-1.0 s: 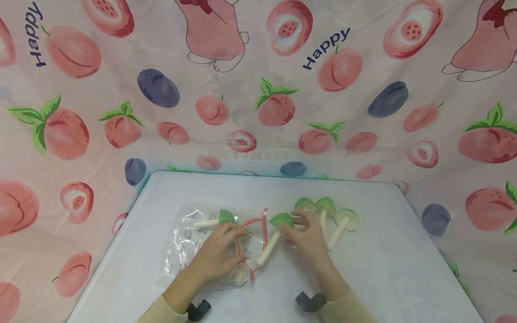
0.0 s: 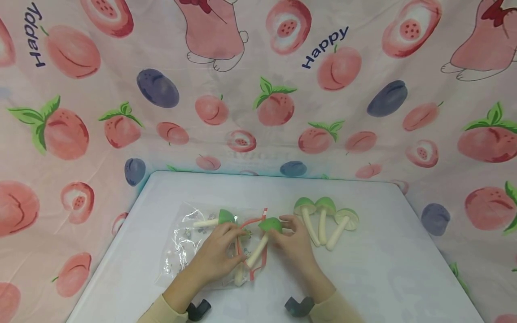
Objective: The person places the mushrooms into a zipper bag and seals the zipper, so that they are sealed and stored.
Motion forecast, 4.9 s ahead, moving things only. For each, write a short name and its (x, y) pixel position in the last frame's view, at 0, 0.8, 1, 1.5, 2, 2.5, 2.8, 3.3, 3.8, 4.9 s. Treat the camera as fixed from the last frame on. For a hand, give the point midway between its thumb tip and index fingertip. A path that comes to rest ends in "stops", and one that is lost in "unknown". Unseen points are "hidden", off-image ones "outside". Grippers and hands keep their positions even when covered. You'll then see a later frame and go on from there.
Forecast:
green-capped toy mushroom: (263, 240) (261, 243) (260, 244) (257, 244) (255, 245) (253, 245) (251, 245) (249, 245) (246, 245) (241, 242)
right hand: (276, 223) (272, 225) (270, 226) (268, 227) (270, 227) (271, 228) (270, 230) (269, 232) (265, 232) (260, 235)

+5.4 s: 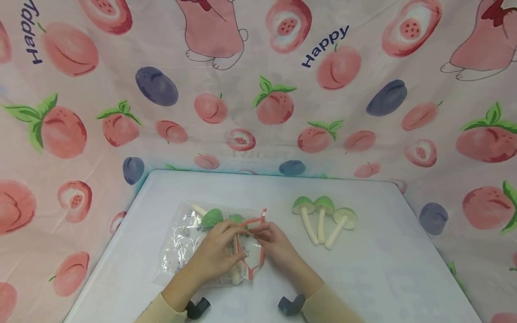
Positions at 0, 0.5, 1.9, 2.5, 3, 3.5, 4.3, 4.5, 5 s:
right hand: (257, 236) (260, 234) (275, 231) (289, 228) (304, 224) (320, 220) (343, 216) (347, 215) (356, 213)

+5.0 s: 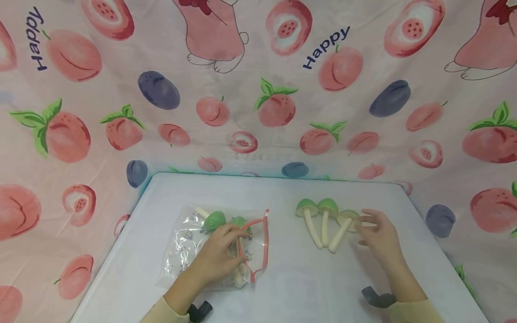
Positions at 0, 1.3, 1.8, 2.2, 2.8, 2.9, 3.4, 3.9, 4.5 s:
green-capped toy mushroom: (343, 229) (344, 228) (344, 229) (343, 230) (342, 230) (342, 230) (338, 231) (329, 234) (314, 234)
right hand: (360, 215) (362, 210) (359, 211) (359, 211) (358, 209) (358, 209) (351, 210) (342, 210) (329, 213)

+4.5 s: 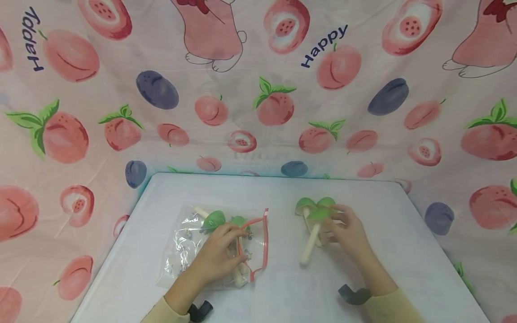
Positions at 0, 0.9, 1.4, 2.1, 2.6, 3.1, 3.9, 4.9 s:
green-capped toy mushroom: (314, 231) (295, 235) (284, 236) (271, 235) (265, 238) stops
right hand: (328, 211) (307, 212) (298, 214) (288, 217) (282, 221) stops

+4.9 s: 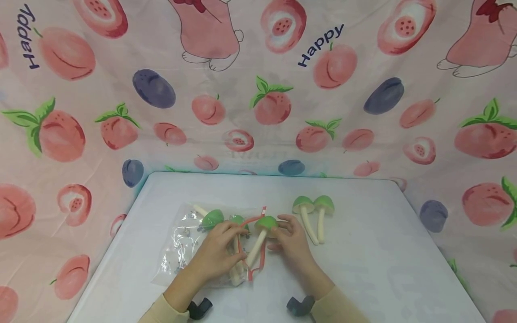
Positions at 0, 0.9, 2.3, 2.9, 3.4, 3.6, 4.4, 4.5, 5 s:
green-capped toy mushroom: (260, 239) (259, 240) (257, 240) (253, 241) (249, 241) (247, 241) (244, 241) (243, 241) (239, 241)
right hand: (276, 222) (276, 223) (271, 225) (270, 225) (269, 227) (268, 229) (264, 231) (263, 230) (258, 231)

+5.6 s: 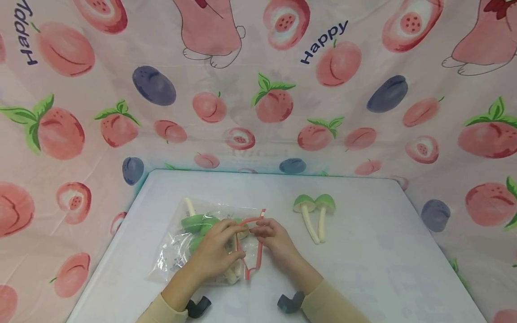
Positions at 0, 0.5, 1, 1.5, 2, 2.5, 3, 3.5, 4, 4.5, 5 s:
right hand: (258, 231) (258, 232) (260, 231) (263, 231) (268, 228) (273, 225) (281, 221) (296, 218) (309, 214) (323, 212) (331, 208)

